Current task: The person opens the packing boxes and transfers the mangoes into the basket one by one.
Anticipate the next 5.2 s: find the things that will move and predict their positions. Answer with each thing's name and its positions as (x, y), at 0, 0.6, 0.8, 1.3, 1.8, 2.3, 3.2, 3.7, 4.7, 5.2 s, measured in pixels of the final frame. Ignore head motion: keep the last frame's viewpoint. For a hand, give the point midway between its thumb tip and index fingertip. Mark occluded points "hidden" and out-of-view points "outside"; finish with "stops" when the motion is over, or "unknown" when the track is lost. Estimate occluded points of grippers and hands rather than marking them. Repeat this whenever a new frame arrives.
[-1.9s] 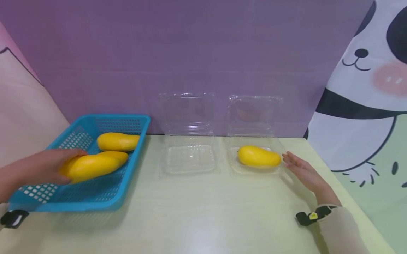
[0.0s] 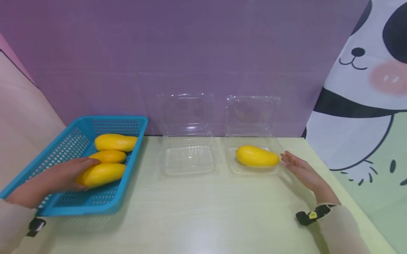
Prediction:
large yellow mango: (99, 175) (96, 183) (95, 184) stops
left hand: (97, 177) (89, 182) (88, 183) (83, 184) (83, 177) (91, 168) (135, 152) (153, 149) (185, 155) (205, 158)

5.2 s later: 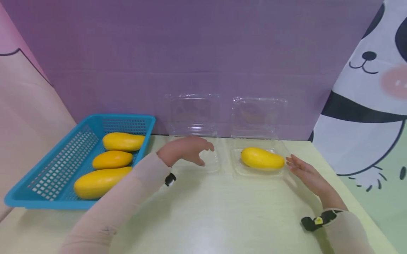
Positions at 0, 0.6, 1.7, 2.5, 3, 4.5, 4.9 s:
bright yellow mango: (262, 159) (262, 159) (263, 159) (263, 159) (262, 154) (259, 145) (249, 144)
left hand: (210, 158) (231, 161) (252, 160) (258, 157) (258, 154) (253, 147) (241, 145)

